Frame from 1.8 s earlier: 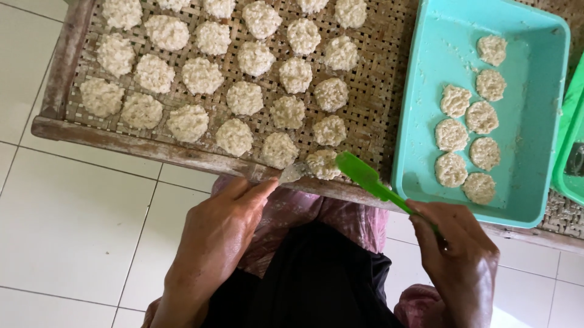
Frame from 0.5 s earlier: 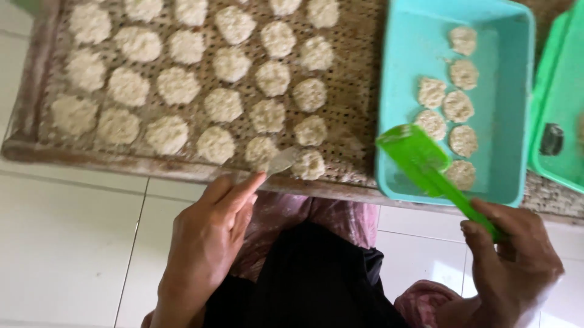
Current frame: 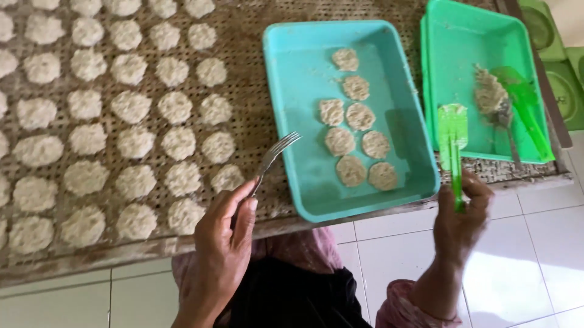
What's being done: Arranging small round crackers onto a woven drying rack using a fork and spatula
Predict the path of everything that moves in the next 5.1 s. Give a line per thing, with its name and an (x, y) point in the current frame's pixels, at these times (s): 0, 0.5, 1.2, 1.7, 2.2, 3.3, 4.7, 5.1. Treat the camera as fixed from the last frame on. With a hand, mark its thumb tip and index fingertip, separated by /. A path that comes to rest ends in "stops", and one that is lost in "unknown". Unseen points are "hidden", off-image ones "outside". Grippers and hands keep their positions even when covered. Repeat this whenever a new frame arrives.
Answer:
metal fork: (263, 169) (301, 136) (294, 139) (301, 151) (304, 175) (296, 168) stops
green plastic spatula: (454, 155) (472, 127) (424, 155) (436, 158) (409, 120) (382, 109) (381, 130) (364, 131)
left hand: (254, 207)/(255, 185) (298, 164)/(294, 147) (293, 164)/(288, 146) (296, 175)/(294, 155) (294, 195)/(296, 177) (285, 193)/(289, 176) stops
right hand: (446, 189)/(458, 180) (455, 158)/(475, 151) (426, 186)/(437, 175) (437, 190)/(448, 182) (428, 148)/(430, 128) (409, 121)/(400, 111) (410, 142)/(403, 133) (390, 135)/(390, 133)

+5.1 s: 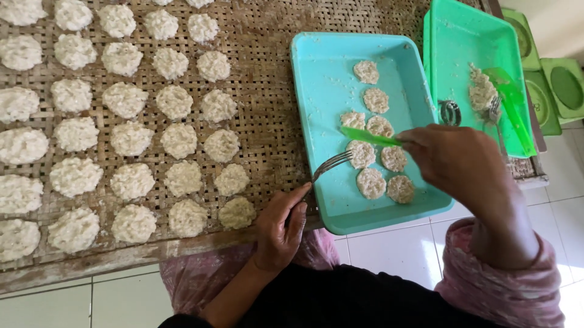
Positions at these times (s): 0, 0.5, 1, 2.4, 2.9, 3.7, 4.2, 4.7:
green plastic spatula: (380, 140) (383, 119) (381, 118) (397, 116) (389, 128) (401, 126) (398, 128) (369, 119)
small round cracker: (352, 122) (352, 122) (352, 122) (352, 122) (352, 122) (352, 122) (352, 122) (335, 111)
right hand: (409, 144)/(406, 142) (416, 123)/(408, 117) (410, 119)/(405, 116) (427, 132)/(421, 119) (417, 143)/(409, 132) (433, 138)/(424, 131) (436, 140)/(423, 134) (397, 132)/(385, 125)

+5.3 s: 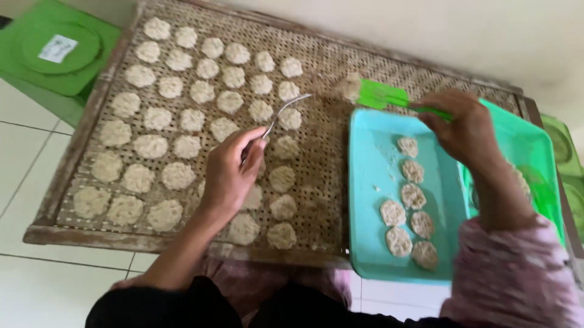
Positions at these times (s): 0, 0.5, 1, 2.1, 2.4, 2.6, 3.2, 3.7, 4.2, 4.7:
metal fork: (272, 123) (298, 74) (297, 76) (287, 66) (292, 68) (299, 70) (290, 65) stops
green plastic spatula: (398, 99) (345, 71) (343, 69) (339, 54) (341, 58) (341, 58) (336, 56) (345, 51) (340, 60) (342, 56)
small round cracker: (350, 87) (312, 72) stops
left hand: (262, 148)/(262, 127) (293, 82)/(299, 78) (294, 87)/(295, 92) (280, 76)/(283, 82) (289, 82)/(291, 86) (293, 83)/(295, 85) (286, 83)/(286, 83) (286, 75)/(286, 79) (281, 79)/(285, 82) (280, 75)/(282, 79)
right hand: (421, 121)/(415, 106) (363, 76)/(356, 71) (367, 73)/(358, 73) (363, 51)/(357, 54) (365, 62)/(359, 66) (364, 60)/(359, 66) (360, 60)/(349, 60) (372, 58)/(361, 53) (365, 66)/(356, 61) (370, 62)/(357, 57)

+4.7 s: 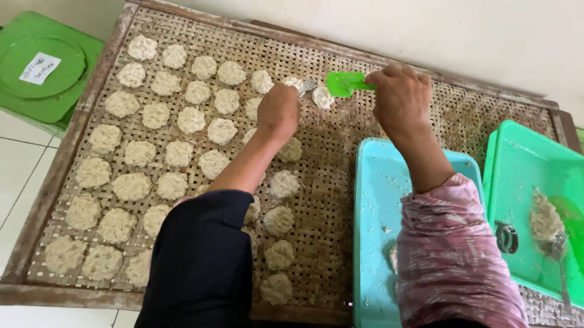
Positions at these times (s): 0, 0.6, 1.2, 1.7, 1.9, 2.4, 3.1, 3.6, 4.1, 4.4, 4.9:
metal fork: (300, 92) (300, 93) (300, 96) (300, 96) (296, 89) (289, 93) (293, 96) (304, 107) (320, 107) (341, 179) (323, 237)
green plastic spatula: (355, 84) (361, 91) (354, 95) (355, 91) (351, 85) (350, 86) (352, 95) (357, 96) (429, 118) (440, 223) (410, 245)
left hand: (290, 105)/(293, 108) (292, 107)/(294, 110) (291, 111)/(290, 113) (288, 114)/(289, 116) (289, 104)/(290, 108) (284, 109)/(280, 110) (283, 110)/(285, 113) (292, 122)/(293, 124) (314, 118)/(318, 121) (327, 190)/(333, 180) (312, 251)/(318, 230)
right hand: (386, 89)/(372, 85) (395, 96)/(377, 93) (386, 98)/(372, 98) (382, 94)/(371, 91) (380, 90)/(369, 90) (379, 91)/(371, 92) (378, 100)/(366, 98) (382, 104)/(370, 104) (470, 131)/(461, 120) (477, 244)/(468, 235) (435, 268)/(419, 261)

